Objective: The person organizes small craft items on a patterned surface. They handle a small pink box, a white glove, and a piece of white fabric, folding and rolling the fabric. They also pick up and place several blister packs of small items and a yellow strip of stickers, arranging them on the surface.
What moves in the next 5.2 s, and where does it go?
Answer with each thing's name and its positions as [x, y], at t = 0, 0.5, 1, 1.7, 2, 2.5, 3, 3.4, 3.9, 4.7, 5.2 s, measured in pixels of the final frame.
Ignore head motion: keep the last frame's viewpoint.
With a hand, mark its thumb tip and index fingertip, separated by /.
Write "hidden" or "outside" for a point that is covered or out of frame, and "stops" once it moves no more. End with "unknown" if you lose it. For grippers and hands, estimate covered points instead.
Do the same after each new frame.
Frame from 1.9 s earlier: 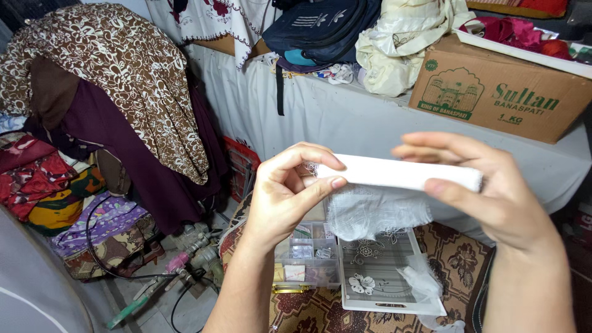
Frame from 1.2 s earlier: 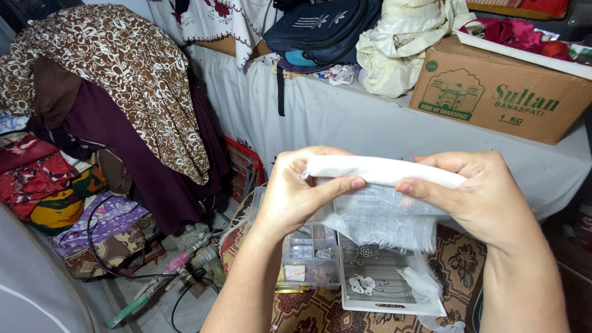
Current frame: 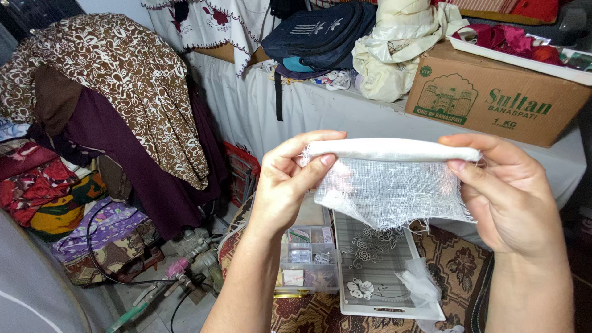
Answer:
wide white gauze roll: [391, 152] [388, 160] [394, 164] [409, 185] [413, 182] [404, 173] [404, 169] [402, 169] [419, 164] [449, 175] [421, 182]
left hand: [332, 159]/[338, 137] [325, 162]/[337, 142] [352, 172]/[347, 144] [390, 202]/[395, 177] [392, 194]/[384, 173] [373, 178]/[365, 160] [363, 173]/[358, 158] [356, 173]/[362, 153] [363, 190]/[356, 126] [391, 180]/[393, 146] [382, 186]/[386, 161]
right hand: [459, 167]/[452, 141] [469, 169]/[449, 156] [457, 180]/[458, 140] [435, 197]/[425, 158] [436, 185]/[429, 169] [438, 187]/[435, 160] [441, 188]/[437, 167] [445, 188]/[439, 167] [467, 182]/[469, 164] [501, 195]/[507, 171] [472, 201]/[461, 174]

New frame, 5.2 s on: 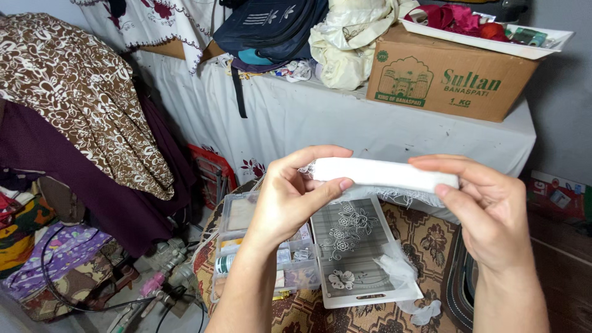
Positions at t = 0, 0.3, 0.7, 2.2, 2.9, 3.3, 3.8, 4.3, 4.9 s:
wide white gauze roll: [385, 175] [374, 177] [373, 170] [285, 263] [287, 274] [293, 273] [299, 275] [305, 277] [305, 277]
narrow white gauze bandage: [397, 269] [397, 269] [397, 269] [397, 269] [397, 269] [397, 269] [397, 269] [395, 264] [368, 280]
left hand: [347, 184]/[348, 157] [336, 186]/[334, 164] [331, 192]/[332, 155] [263, 273]/[262, 265] [263, 277]/[264, 274] [272, 276]/[278, 274] [303, 261]/[311, 256] [354, 268]/[357, 265] [356, 278]/[358, 264]
right hand: [436, 188]/[422, 162] [410, 190]/[408, 169] [414, 184]/[414, 162] [307, 262]/[306, 255] [312, 269]/[306, 272] [314, 275]/[306, 272] [348, 241]/[343, 237] [403, 267]/[405, 260] [379, 289]/[378, 274]

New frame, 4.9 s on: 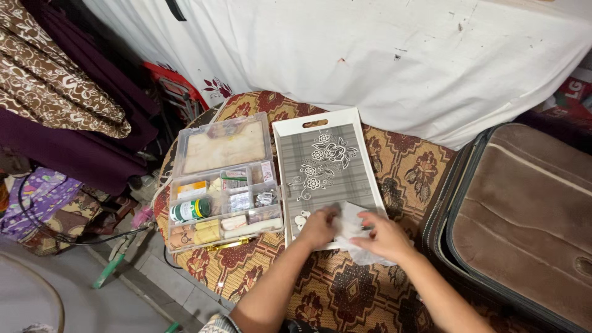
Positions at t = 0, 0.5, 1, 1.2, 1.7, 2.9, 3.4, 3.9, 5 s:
narrow white gauze bandage: [350, 226] [330, 193] [286, 172] [282, 151] [310, 156] [301, 124] [193, 136] [212, 107] [203, 122]
left hand: [334, 227]/[338, 211] [321, 199]/[316, 188] [286, 182]/[279, 173] [258, 176]/[252, 168] [261, 175]/[262, 162] [144, 225]/[99, 181] [156, 212]/[142, 119] [197, 232]/[206, 175] [146, 195]/[191, 186]
right hand: [358, 241]/[359, 224] [391, 207]/[386, 201] [398, 204]/[386, 195] [424, 186]/[413, 180] [323, 216]/[315, 151] [262, 191]/[300, 140] [207, 272]/[82, 267] [148, 225]/[80, 104] unknown

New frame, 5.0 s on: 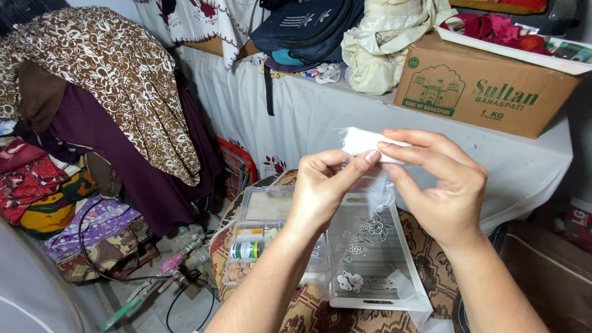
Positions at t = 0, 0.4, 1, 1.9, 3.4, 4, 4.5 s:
narrow white gauze bandage: [376, 146] [376, 144] [395, 130] [385, 143] [390, 137] stops
left hand: [368, 159]/[373, 163] [367, 160]/[372, 157] [379, 187]/[383, 174] [378, 183]/[382, 169] [376, 152]/[376, 124] [370, 148]/[372, 124] [372, 149]/[377, 124]
right hand: [386, 163]/[386, 143] [386, 156]/[385, 136] [404, 140]/[406, 118] [395, 158]/[401, 133] [400, 155]/[399, 119] [408, 150]/[405, 119] [420, 155]/[416, 114]

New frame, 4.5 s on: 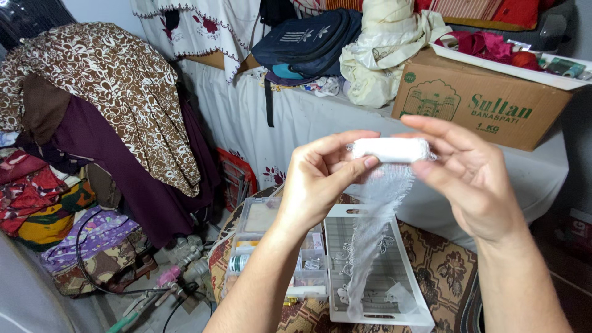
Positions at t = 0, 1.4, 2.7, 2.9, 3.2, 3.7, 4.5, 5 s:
narrow white gauze bandage: [390, 150] [390, 156] [388, 169] [389, 173] [386, 175] [383, 181] [387, 175] [376, 181]
left hand: [371, 161]/[376, 137] [367, 162]/[371, 141] [370, 176]/[370, 154] [373, 182]/[371, 156] [372, 184]/[371, 163] [373, 191]/[374, 165] [368, 202]/[375, 184] [368, 192]/[372, 178]
right hand: [417, 167]/[412, 128] [405, 164]/[400, 142] [403, 175]/[395, 157] [403, 178]/[397, 157] [399, 186]/[395, 160] [404, 192]/[396, 166] [394, 190]/[401, 161] [404, 210]/[401, 164]

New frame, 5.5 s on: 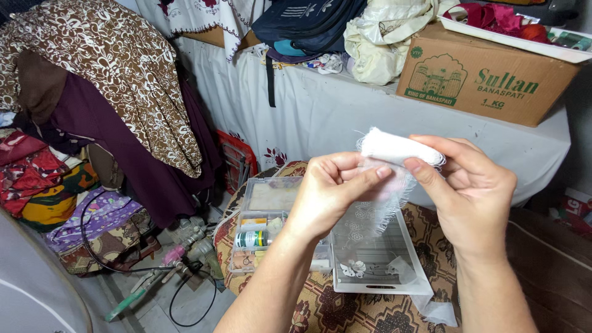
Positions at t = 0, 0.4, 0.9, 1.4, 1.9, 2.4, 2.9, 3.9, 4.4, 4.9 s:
narrow white gauze bandage: [401, 150] [400, 151] [389, 158] [407, 148] [393, 161] [402, 161] [437, 200] outside [538, 219] [529, 191]
left hand: [382, 172]/[390, 162] [384, 174]/[391, 166] [381, 170]/[386, 156] [383, 183]/[387, 160] [385, 175]/[388, 156] [390, 176]/[391, 158] [424, 205]/[432, 184] [550, 265]/[564, 247] [521, 224]/[528, 207] [481, 231]/[491, 201]
right hand: [411, 162]/[418, 137] [410, 168]/[420, 141] [421, 178]/[413, 139] [413, 164]/[426, 137] [412, 180]/[408, 153] [413, 173]/[415, 149] [442, 218]/[453, 184] outside [539, 237]/[551, 203] [528, 205]/[555, 176]

